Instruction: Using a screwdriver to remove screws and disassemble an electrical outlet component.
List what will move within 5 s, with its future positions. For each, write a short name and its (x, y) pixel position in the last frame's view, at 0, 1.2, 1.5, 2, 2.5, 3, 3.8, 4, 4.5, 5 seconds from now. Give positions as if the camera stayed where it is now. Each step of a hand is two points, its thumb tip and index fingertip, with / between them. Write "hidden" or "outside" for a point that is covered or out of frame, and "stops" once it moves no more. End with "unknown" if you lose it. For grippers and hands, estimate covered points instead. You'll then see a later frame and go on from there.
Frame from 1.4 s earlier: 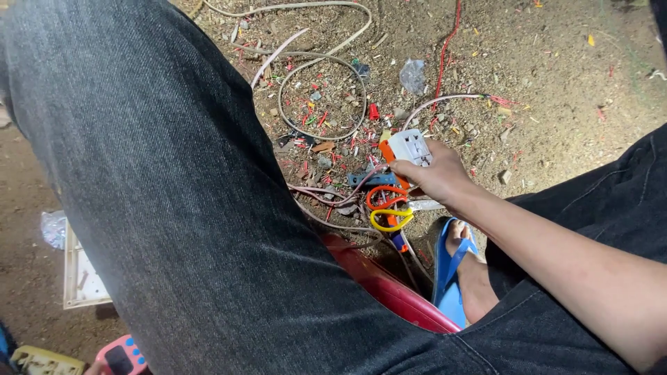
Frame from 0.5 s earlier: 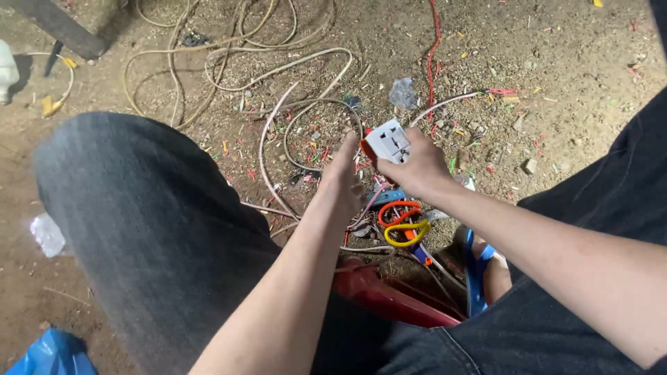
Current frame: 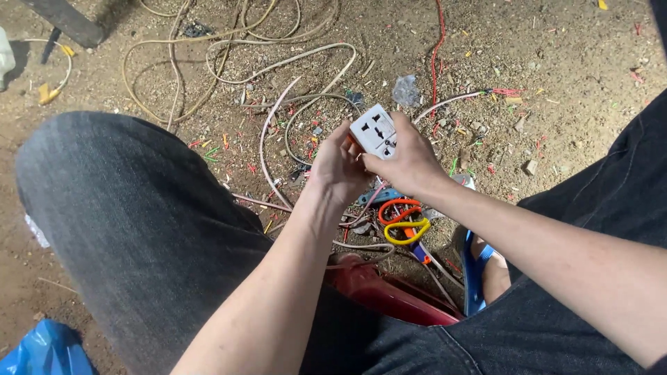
white and orange electrical outlet: (375, 132) (349, 119) (327, 136) (337, 143) (341, 145) (304, 152) (305, 160) (311, 156) (317, 161) (325, 164)
scissors with orange and yellow handles: (410, 221) (410, 221) (410, 221) (410, 221) (410, 221) (410, 221) (413, 222) (411, 214) (403, 193) (403, 193)
knife with blue handle: (388, 195) (388, 195) (388, 195) (388, 195) (388, 195) (388, 195) (388, 195) (412, 181) (397, 166) (397, 166)
pink cable with black tape: (261, 203) (261, 203) (261, 203) (261, 203) (261, 203) (249, 173) (243, 198) stops
left hand: (347, 121)/(367, 125) (344, 114)/(342, 112) (325, 126)/(325, 126) (334, 128)/(334, 136) (340, 130)/(340, 140) (302, 141)/(302, 147) (305, 149)/(304, 153) (311, 145)/(311, 152) (316, 145)/(315, 158) (325, 146)/(324, 160)
right hand: (373, 160)/(385, 122) (364, 126)/(368, 114) (348, 144)/(352, 138) (406, 202)/(404, 202) (409, 207)/(408, 210) (407, 153)/(405, 151) (428, 227)/(431, 236) (432, 208)/(434, 215) (410, 240)/(414, 238) (406, 237)/(418, 237)

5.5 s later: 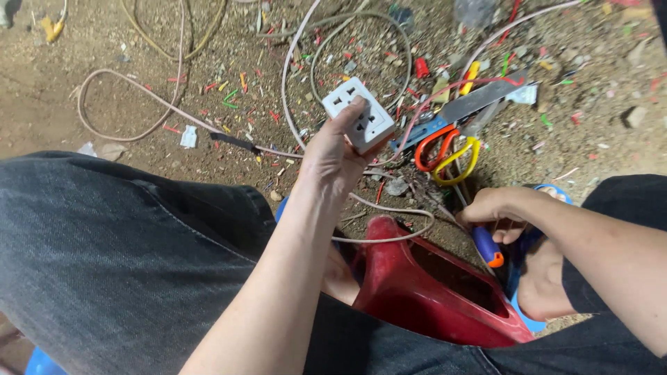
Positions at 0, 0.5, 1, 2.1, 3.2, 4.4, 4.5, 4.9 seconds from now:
white and orange electrical outlet: (357, 115) (344, 102) (326, 114) (331, 111) (384, 114) (358, 106) stops
orange and purple screwdriver: (483, 237) (553, 145) (505, 153) (487, 167) (408, 102) (532, 115) (521, 133) (519, 141)
left hand: (361, 98)/(357, 103) (326, 95)/(324, 102) (305, 111)/(316, 103) (334, 124)/(322, 122) (394, 135)/(376, 89) (360, 117)/(351, 117) (360, 119)/(352, 114) (360, 122)/(347, 112)
right hand: (466, 229)/(482, 232) (538, 138)/(535, 161) (491, 110)/(481, 100) (489, 139)/(477, 126) (404, 119)/(414, 108) (536, 78)/(518, 77) (503, 103)/(513, 89) (506, 110)/(505, 98)

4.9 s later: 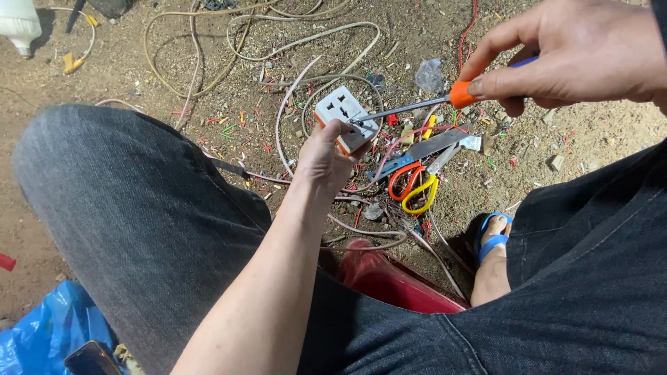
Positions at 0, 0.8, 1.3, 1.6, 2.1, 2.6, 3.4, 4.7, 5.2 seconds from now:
white and orange electrical outlet: (346, 120) (335, 137) stops
orange and purple screwdriver: (465, 94) (432, 126) (429, 129) (429, 129) (429, 133) (428, 131) (426, 136) (427, 142) (430, 144)
left hand: (350, 129)/(340, 124) (344, 146)/(328, 125) (340, 145)/(329, 130) (341, 144)/(329, 127) (305, 115)/(330, 126) (304, 131)/(327, 122) (311, 137)/(327, 125) stops
right hand: (457, 95)/(457, 93) (427, 127)/(452, 136) (421, 132)/(444, 142) (428, 136)/(447, 134) (424, 139)/(438, 133) (422, 128)/(427, 124) (419, 143)/(420, 121) (420, 149)/(414, 126) (425, 152)/(418, 131)

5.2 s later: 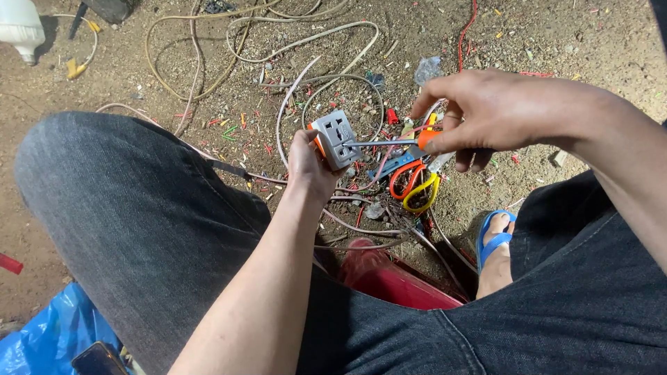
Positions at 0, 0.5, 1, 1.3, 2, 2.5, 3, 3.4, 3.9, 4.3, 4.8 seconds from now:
white and orange electrical outlet: (335, 140) (337, 140) (337, 141) (335, 140) (326, 149) (325, 153) stops
orange and purple screwdriver: (427, 141) (426, 140) (427, 138) (425, 142) (403, 114) (401, 114) (399, 109) (396, 108) (397, 109) (399, 106) (408, 108)
left hand: (312, 138)/(328, 130) (315, 137)/(327, 133) (321, 134)/(329, 132) (341, 143)/(329, 130) (333, 148)/(321, 145) (332, 153)/(322, 150) (330, 152)/(320, 151) (330, 151)/(319, 150) (333, 154)/(330, 154) (335, 153)/(320, 155) (332, 151)/(319, 154)
right hand: (423, 149)/(415, 128) (422, 145)/(415, 124) (420, 143)/(416, 125) (419, 154)/(412, 117) (418, 107)/(425, 76) (416, 101)/(419, 71) (416, 104)/(423, 55) (415, 102)/(415, 35) (413, 98)/(408, 68) (428, 68)/(431, 62) (441, 83)/(434, 69)

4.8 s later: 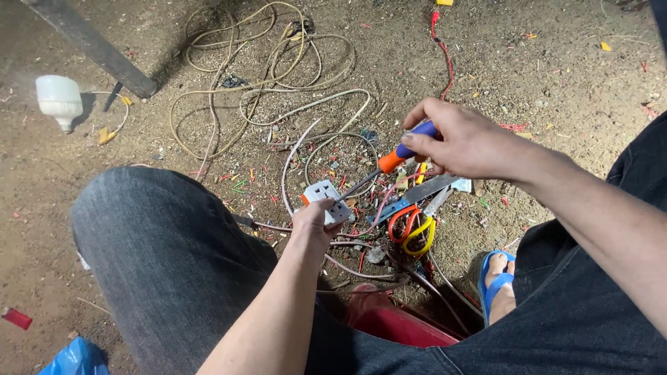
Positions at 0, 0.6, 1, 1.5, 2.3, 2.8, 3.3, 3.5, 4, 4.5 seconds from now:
right hand: (414, 141)/(409, 130) (413, 142)/(399, 116) (404, 141)/(389, 119) (401, 139)/(396, 106) (399, 140)/(421, 149) (409, 162)/(404, 149) (409, 158)/(402, 147) (400, 161)/(400, 140) (405, 155)/(401, 134) (400, 157)/(412, 140)

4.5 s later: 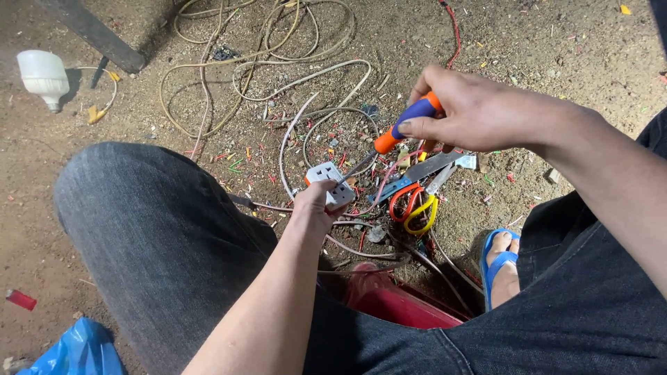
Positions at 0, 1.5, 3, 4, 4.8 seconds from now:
right hand: (405, 131)/(418, 112) (411, 143)/(402, 106) (402, 129)/(415, 113) (402, 125)/(425, 116) (413, 135)/(409, 113)

